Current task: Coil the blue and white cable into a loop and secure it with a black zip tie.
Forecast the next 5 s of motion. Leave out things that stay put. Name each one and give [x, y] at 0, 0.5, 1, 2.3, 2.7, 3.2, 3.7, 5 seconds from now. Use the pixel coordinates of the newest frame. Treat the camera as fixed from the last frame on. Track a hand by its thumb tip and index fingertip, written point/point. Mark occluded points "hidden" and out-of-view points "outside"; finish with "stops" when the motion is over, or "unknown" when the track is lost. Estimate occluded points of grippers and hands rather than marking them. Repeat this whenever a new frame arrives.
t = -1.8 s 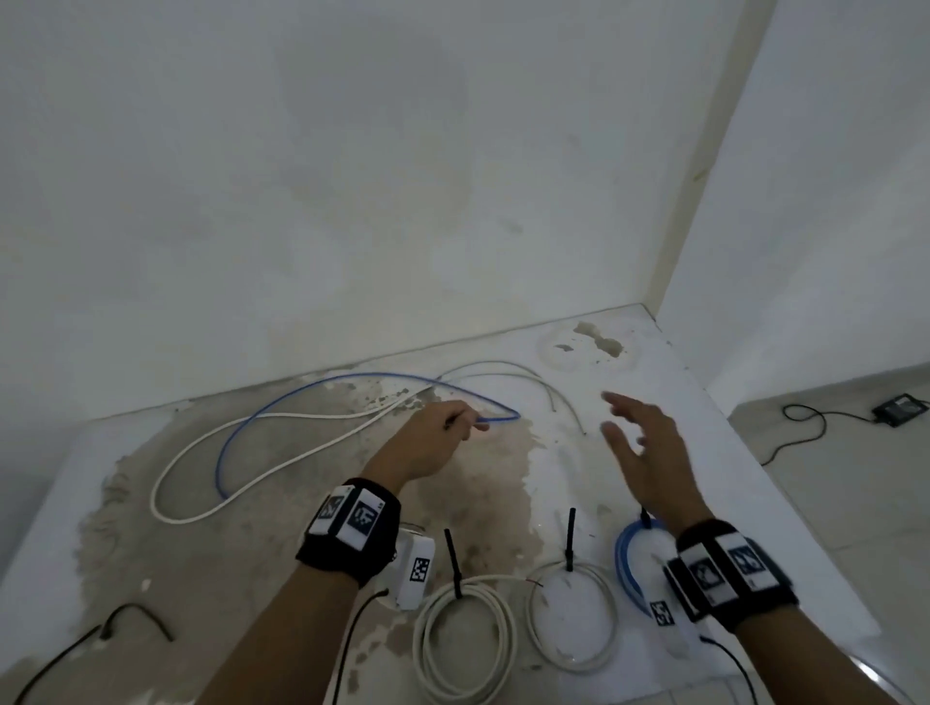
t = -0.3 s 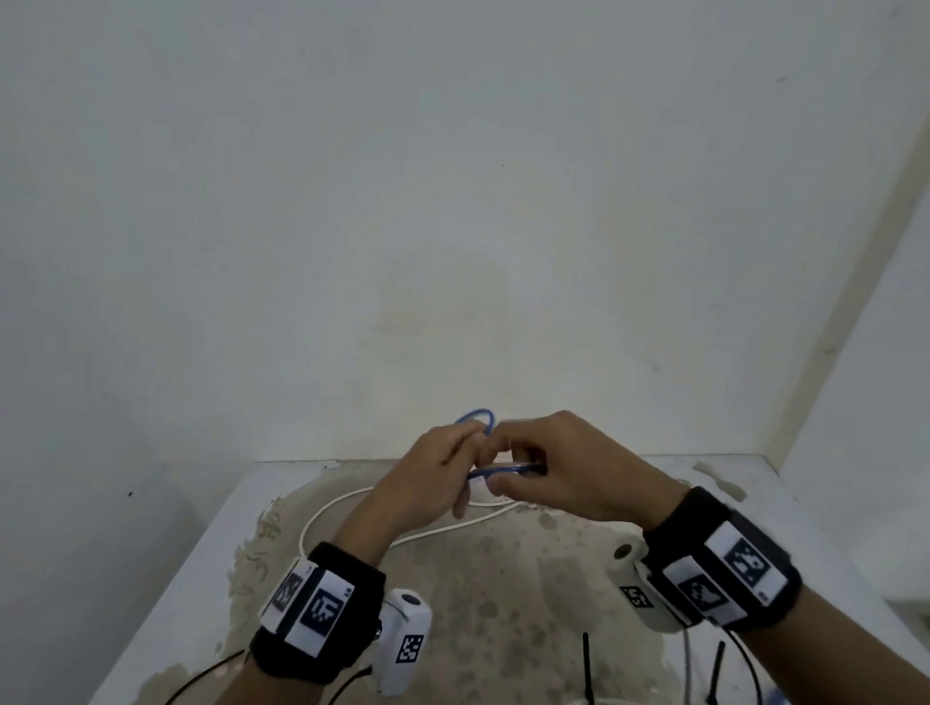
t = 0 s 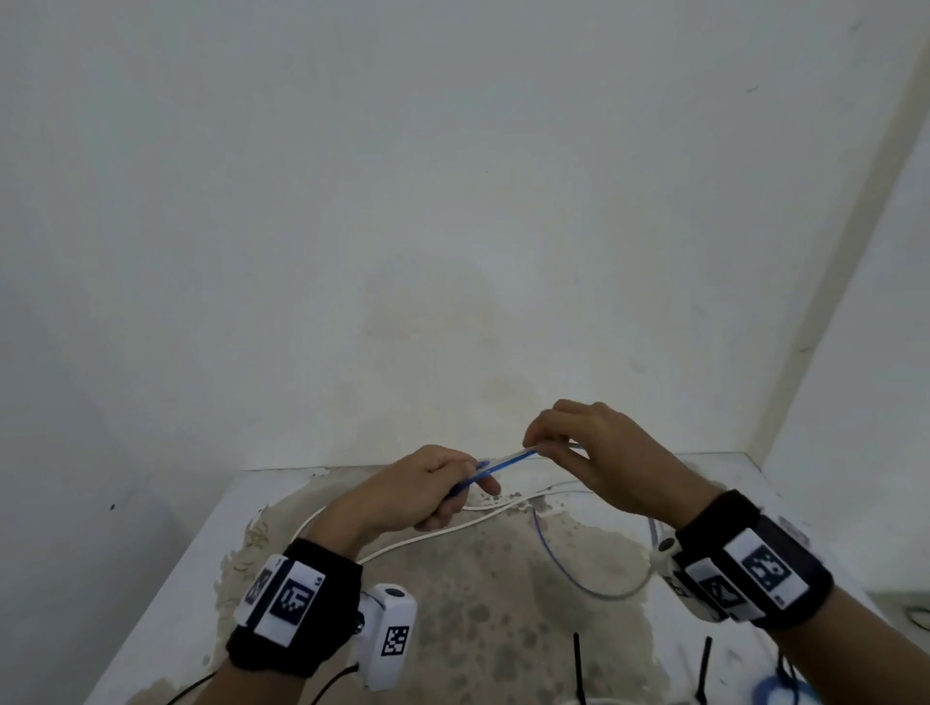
blue and white cable: [506, 462] [503, 495] [535, 496] [483, 441] [504, 460] [507, 404] [487, 419] [506, 472]
left hand: [474, 454]/[489, 492] [471, 435]/[486, 456] [439, 447]/[441, 463] [443, 445]/[462, 472] [481, 459]/[504, 486] [448, 388]/[474, 390] [423, 399]/[450, 393] [489, 452]/[518, 452]
right hand: [537, 444]/[527, 449] [534, 507]/[523, 470] [563, 503]/[553, 471] [529, 424]/[512, 426] [533, 444]/[517, 456] [541, 461]/[525, 454] [520, 534]/[491, 531] [526, 465]/[520, 452]

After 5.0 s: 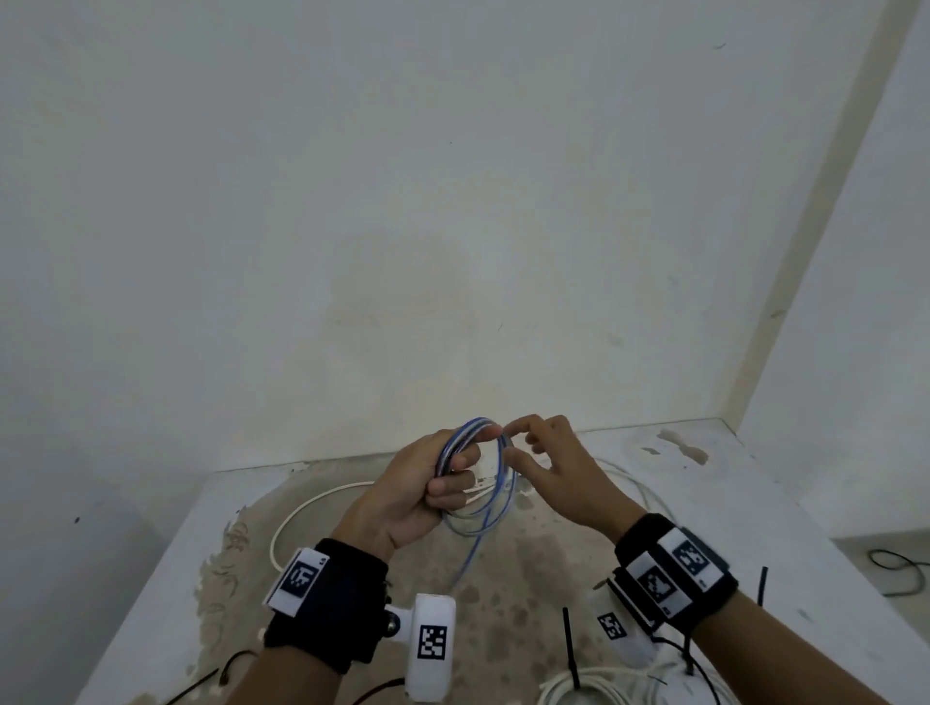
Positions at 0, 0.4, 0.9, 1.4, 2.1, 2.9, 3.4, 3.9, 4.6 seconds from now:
blue and white cable: [487, 458] [480, 472] [495, 487] [495, 462] [500, 460] [498, 457] [486, 450] [517, 432] [499, 430]
left hand: [467, 439]/[498, 436] [452, 435]/[481, 434] [470, 423]/[489, 438] [455, 410]/[466, 435] [441, 429]/[456, 429] [449, 436]/[469, 437] [448, 434]/[459, 436] [488, 444]/[503, 462] [475, 460]/[482, 451]
right hand: [507, 449]/[499, 436] [525, 442]/[500, 439] [511, 432]/[484, 426] [521, 423]/[505, 426] [550, 425]/[521, 430] [554, 416]/[531, 422] [534, 440]/[506, 457] [564, 416]/[553, 431] [533, 447]/[505, 451]

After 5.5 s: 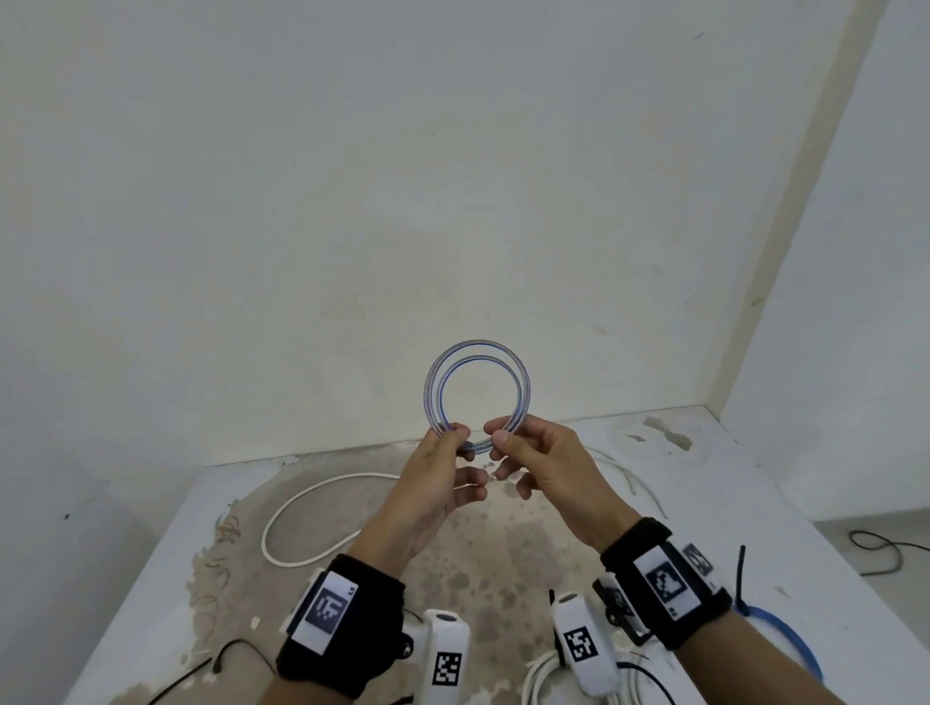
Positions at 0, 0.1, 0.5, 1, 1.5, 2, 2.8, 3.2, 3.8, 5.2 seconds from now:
blue and white cable: [477, 395] [477, 397] [480, 398] [455, 441] [403, 518] [361, 591] [404, 599] [435, 520] [480, 534] [502, 509]
black zip tie: [244, 641] [244, 641] [244, 641] [244, 641] [244, 641] [244, 641] [283, 651] [424, 567] [481, 524] [494, 482]
left hand: [464, 431]/[473, 434] [462, 432]/[473, 435] [458, 430]/[472, 424] [409, 430]/[425, 432] [371, 496]/[387, 508] [236, 704]/[242, 668] [267, 658]/[260, 662] [414, 583]/[411, 595] [456, 521]/[476, 530] [489, 478]/[492, 464]
right hand: [497, 434]/[486, 430] [498, 436]/[489, 432] [490, 442]/[485, 441] [482, 438]/[464, 453] [427, 452]/[427, 490] [378, 525]/[388, 557] [426, 539]/[430, 577] [453, 514]/[444, 561] [499, 502]/[481, 493] [507, 483]/[494, 458]

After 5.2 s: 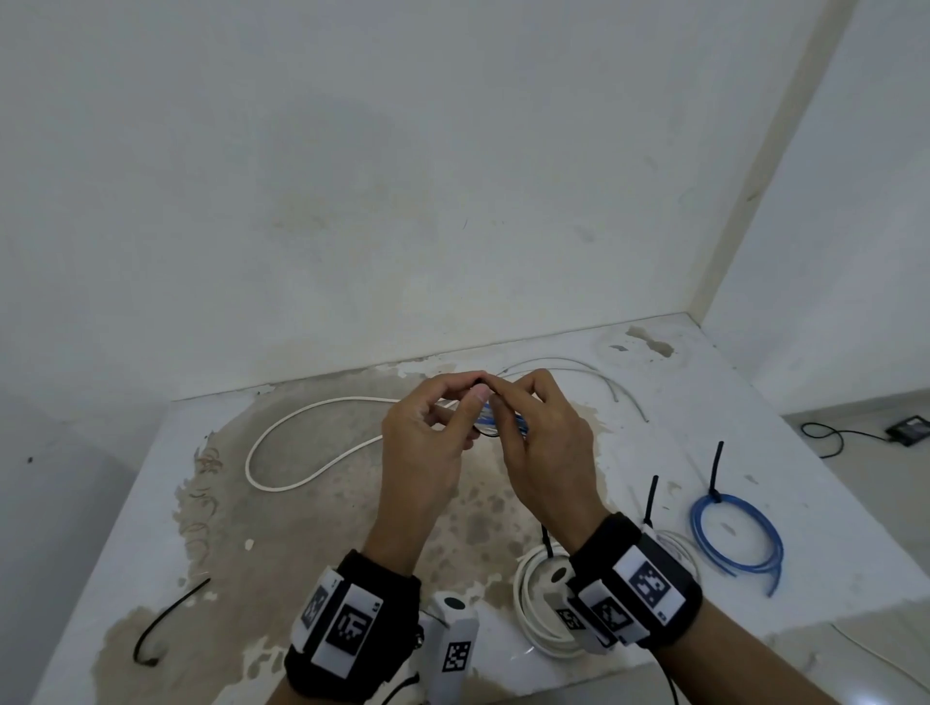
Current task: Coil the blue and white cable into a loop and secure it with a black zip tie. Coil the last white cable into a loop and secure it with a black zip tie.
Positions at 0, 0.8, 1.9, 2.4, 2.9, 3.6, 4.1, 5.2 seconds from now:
blue and white cable: [494, 420] [512, 434] [500, 441] [542, 454] [489, 539] [475, 612] [461, 580] [461, 580]
black zip tie: [485, 392] [511, 420] [512, 371] [537, 385] [473, 450] [442, 538] stops
white cable: [371, 422] [371, 422] [371, 422] [371, 422] [371, 422] [371, 422] [371, 422] [491, 284]
left hand: [480, 389]/[482, 374] [494, 385]/[501, 378] [500, 325]/[514, 324] [527, 326]/[536, 323] [448, 479]/[471, 496] [469, 575]/[431, 567] [480, 575]/[438, 550] [481, 327]/[489, 340]
right hand: [498, 393]/[483, 369] [527, 389]/[511, 355] [519, 384]/[501, 390] [546, 403]/[530, 406] [530, 461]/[514, 451] [593, 425]/[583, 426] [636, 409]/[645, 406] [596, 202]/[576, 195]

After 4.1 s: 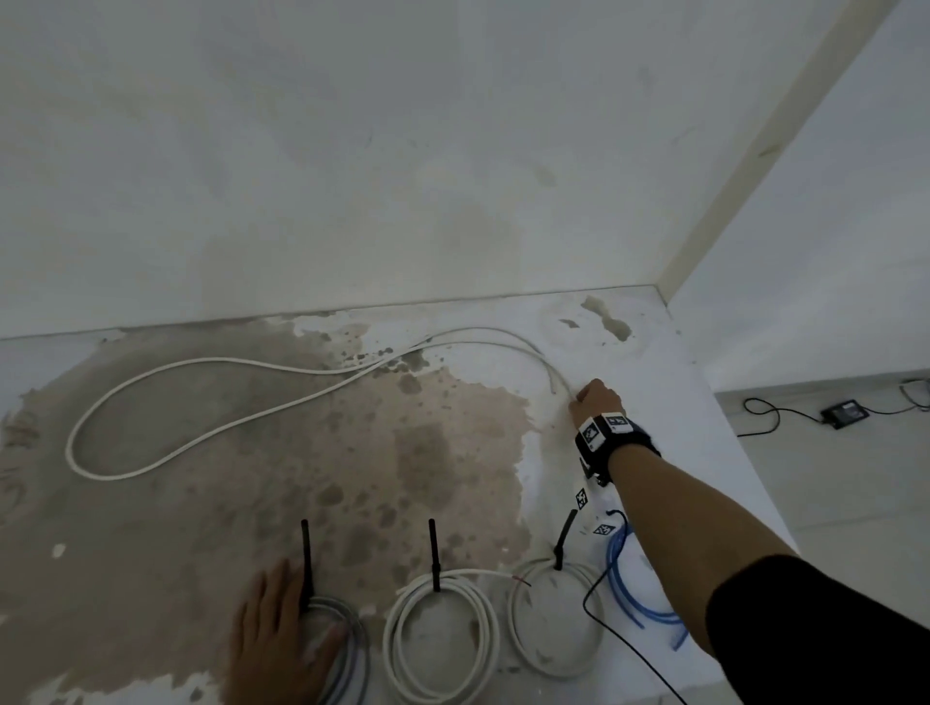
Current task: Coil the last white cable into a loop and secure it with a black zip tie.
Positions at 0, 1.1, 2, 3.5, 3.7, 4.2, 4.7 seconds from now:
white cable: [320, 381] [372, 265] [335, 251] [189, 284] [241, 257] [177, 280] [276, 290]
left hand: [341, 618]/[303, 571] [304, 345]/[325, 362] [178, 271]/[237, 260] outside outside outside outside
right hand: [574, 404]/[585, 399] [493, 148]/[453, 126] [268, 373]/[261, 377] [350, 125]/[349, 163] outside outside [202, 288]/[177, 321]

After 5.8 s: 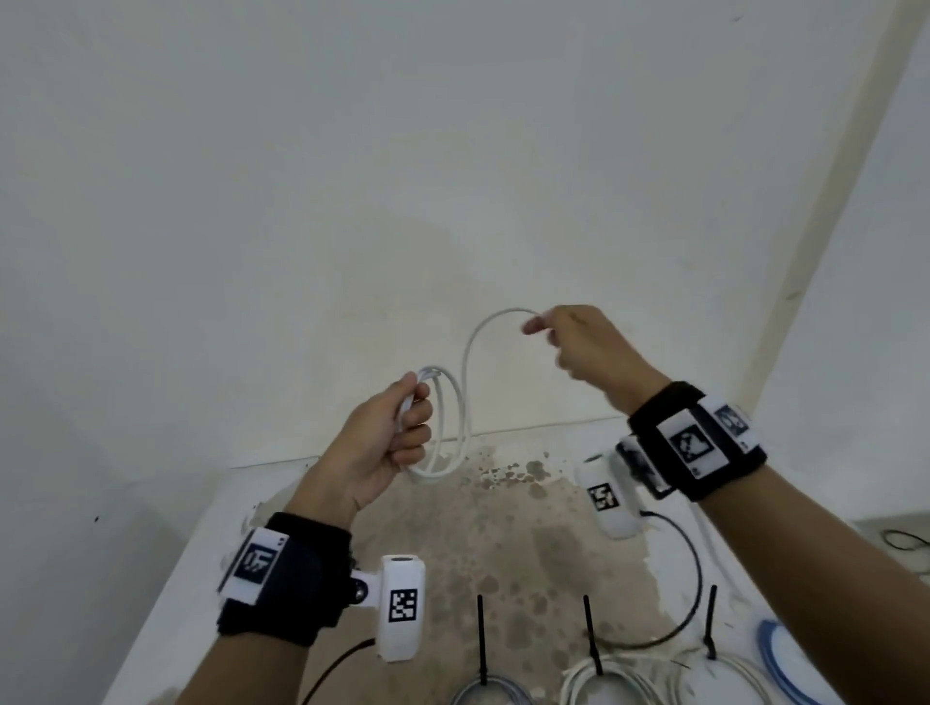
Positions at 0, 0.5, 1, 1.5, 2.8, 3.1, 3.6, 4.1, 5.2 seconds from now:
white cable: [450, 411] [454, 415] [404, 388] [485, 432] [524, 453] [508, 489] [509, 503] [427, 547] [304, 588]
left hand: [410, 377]/[418, 398] [431, 374]/[444, 385] [355, 336]/[351, 350] [457, 389]/[462, 403] [466, 406]/[485, 438] [452, 431]/[461, 412] [451, 432]/[473, 457] [381, 496]/[400, 515] [208, 645]/[212, 641]
right hand: [551, 315]/[532, 335] [459, 438]/[460, 447] [592, 590]/[614, 636] [564, 374]/[547, 378] [557, 443]/[574, 412] [547, 434]/[521, 448] [534, 439]/[517, 468] [443, 474]/[448, 512] [324, 526]/[321, 553]

